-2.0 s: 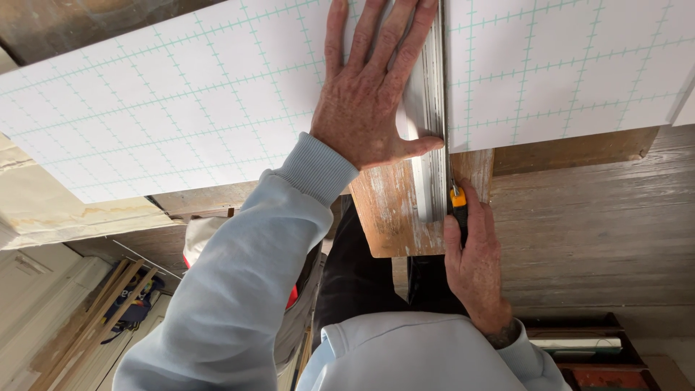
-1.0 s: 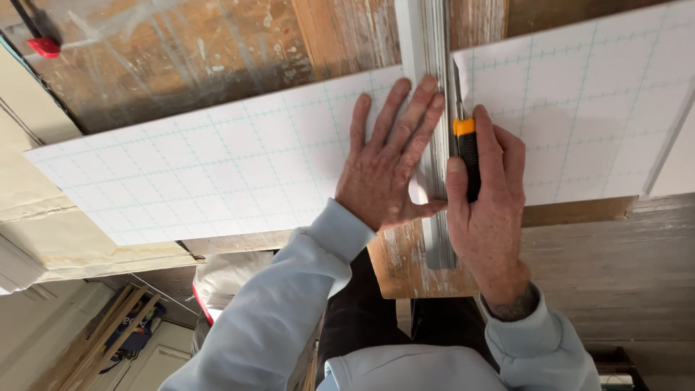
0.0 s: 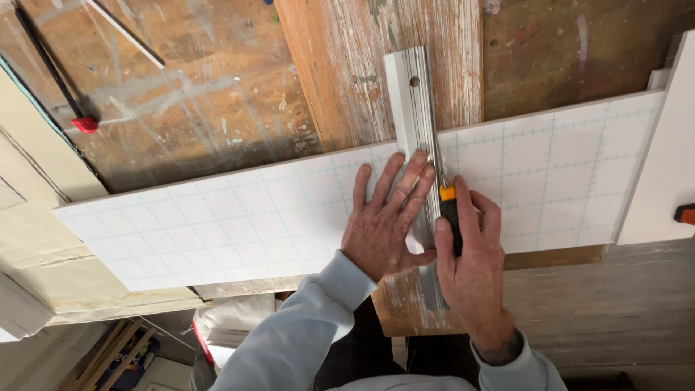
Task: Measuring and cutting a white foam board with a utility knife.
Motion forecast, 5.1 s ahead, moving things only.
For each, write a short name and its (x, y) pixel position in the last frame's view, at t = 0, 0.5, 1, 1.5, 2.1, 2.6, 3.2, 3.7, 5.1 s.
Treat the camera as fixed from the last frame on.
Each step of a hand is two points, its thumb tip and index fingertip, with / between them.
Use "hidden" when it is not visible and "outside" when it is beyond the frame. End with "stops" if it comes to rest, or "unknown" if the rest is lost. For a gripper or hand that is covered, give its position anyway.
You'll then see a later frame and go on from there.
yellow and black utility knife: (448, 202) (451, 202) (450, 203) (451, 204) (470, 264) (459, 306) (471, 296) (451, 197) (444, 196)
left hand: (438, 257)/(428, 168) (440, 258)/(431, 168) (441, 261)/(430, 170) (442, 263)/(429, 171) (437, 266)/(424, 167) (441, 261)/(423, 164) (444, 257)/(425, 160) (440, 250)/(428, 159) (434, 244)/(434, 156)
right hand: (440, 222)/(459, 181) (444, 221)/(461, 182) (444, 222)/(462, 183) (443, 223)/(461, 183) (462, 280)/(480, 245) (453, 317)/(466, 287) (461, 308)/(478, 275) (442, 220)/(464, 180) (440, 219)/(458, 181)

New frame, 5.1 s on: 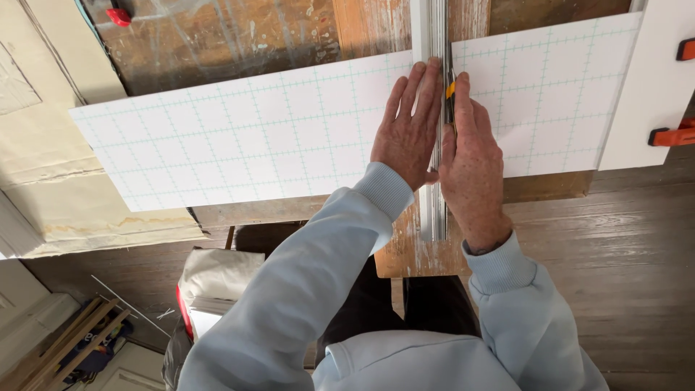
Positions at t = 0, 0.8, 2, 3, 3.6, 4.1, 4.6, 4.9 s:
yellow and black utility knife: (450, 98) (446, 117) (447, 218) (451, 92) (447, 99) (444, 128) (444, 182) (444, 213)
right hand: (444, 126)/(463, 77) (442, 143)/(458, 99) (446, 242)/(458, 205) (448, 121)/(464, 71) (444, 126)/(460, 80) (442, 151)/(457, 108) (443, 205)/(452, 167) (443, 235)/(452, 199)

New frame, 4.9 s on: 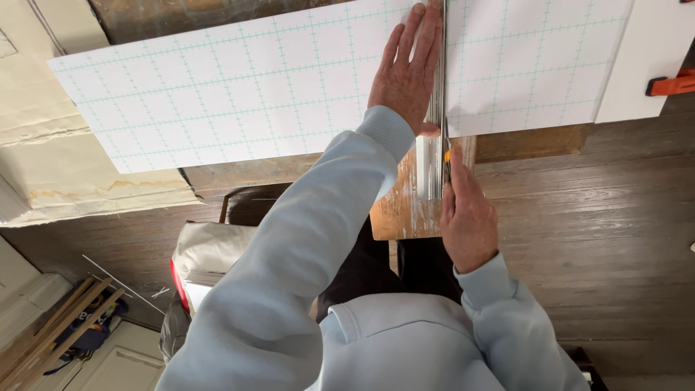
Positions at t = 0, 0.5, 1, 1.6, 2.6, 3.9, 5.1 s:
yellow and black utility knife: (447, 163) (480, 139) (458, 32) (447, 38) (445, 169) (449, 42) (479, 115)
right hand: (445, 186)/(457, 147) (471, 166)/(493, 121) (453, 64)/(473, 5) (444, 70)/(460, 16) (444, 192)/(454, 155) (446, 73)/(465, 17) (473, 141)/(493, 91)

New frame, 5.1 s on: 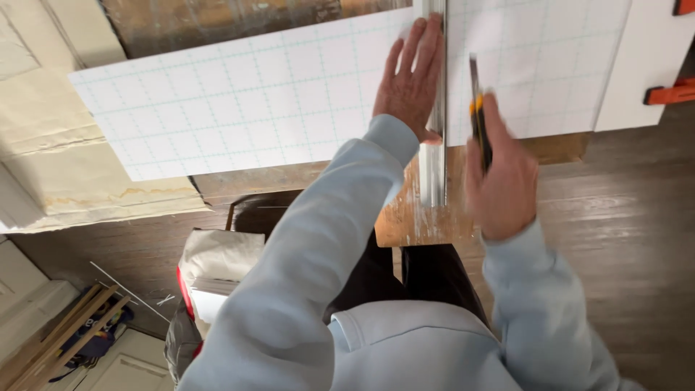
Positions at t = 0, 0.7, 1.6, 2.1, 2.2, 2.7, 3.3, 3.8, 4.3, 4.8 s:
yellow and black utility knife: (478, 114) (452, 35) (448, 65) (445, 142) (445, 157) (480, 173) (451, 34) (449, 50) (444, 112) (448, 182)
right hand: (472, 140)/(490, 90) (450, 63)/(466, 10) (448, 93)/(462, 44) (445, 167)/(453, 126) (445, 183)/(454, 143) (470, 198)/(485, 156) (451, 60)/(467, 5) (447, 81)/(463, 29) (444, 139)/(457, 95) (447, 206)/(457, 169)

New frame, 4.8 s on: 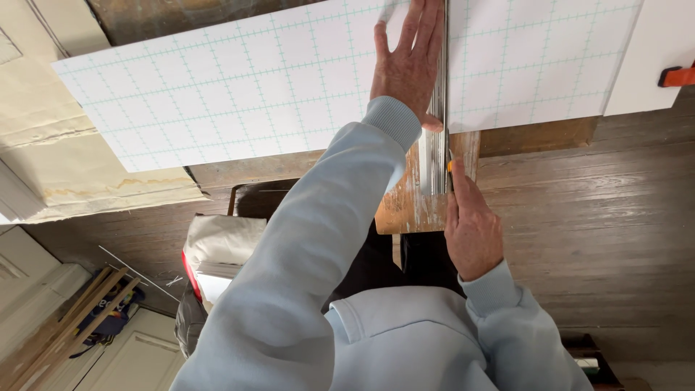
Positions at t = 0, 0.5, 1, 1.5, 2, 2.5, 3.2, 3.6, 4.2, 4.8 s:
yellow and black utility knife: (450, 173) (480, 86) (454, 15) (449, 62) (449, 161) (482, 102) (448, 33) (448, 91) (450, 206) (463, 22)
right hand: (449, 197)/(459, 159) (472, 113)/(496, 58) (453, 50)/outside (451, 93)/(466, 43) (449, 184)/(460, 146) (477, 128)/(496, 75) (449, 64)/(466, 9) (446, 115)/(462, 70) (454, 225)/(462, 187) (459, 53)/outside

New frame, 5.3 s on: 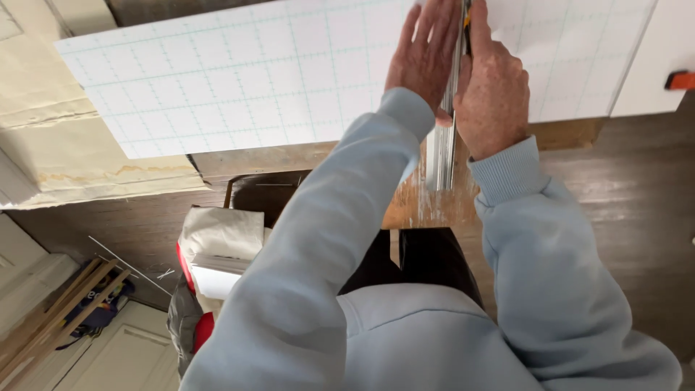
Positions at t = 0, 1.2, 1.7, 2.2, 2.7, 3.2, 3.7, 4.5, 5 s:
yellow and black utility knife: (467, 27) (458, 170) (503, 85) (472, 12) (462, 122) outside (615, 108) (581, 199) hidden
metal straightedge ruler: (450, 43) (450, 56) (454, 43) (450, 41) (451, 47) (456, 56) (428, 30) stops
short stack of gridded white foam board pieces: (556, 48) (556, 48) (556, 48) (556, 48) (556, 48) (556, 48) (581, 38) (613, 21) outside
left hand: (441, 124)/(459, 10) (442, 129)/(452, 15) (445, 125)/(456, 7) (444, 118)/(458, 2) (442, 127)/(454, 10) (458, 132)/(468, 6) (567, 81)/(532, 14) (629, 64)/(597, 56) outside/(675, 121)
right hand: (464, 62)/(484, 4) (455, 195)/(470, 155) (495, 110)/(520, 55) (469, 43)/outside (460, 145)/(478, 100) (663, 129)/(685, 110) (599, 104)/(628, 75) (559, 197)/(597, 179) (549, 83)/(588, 62)

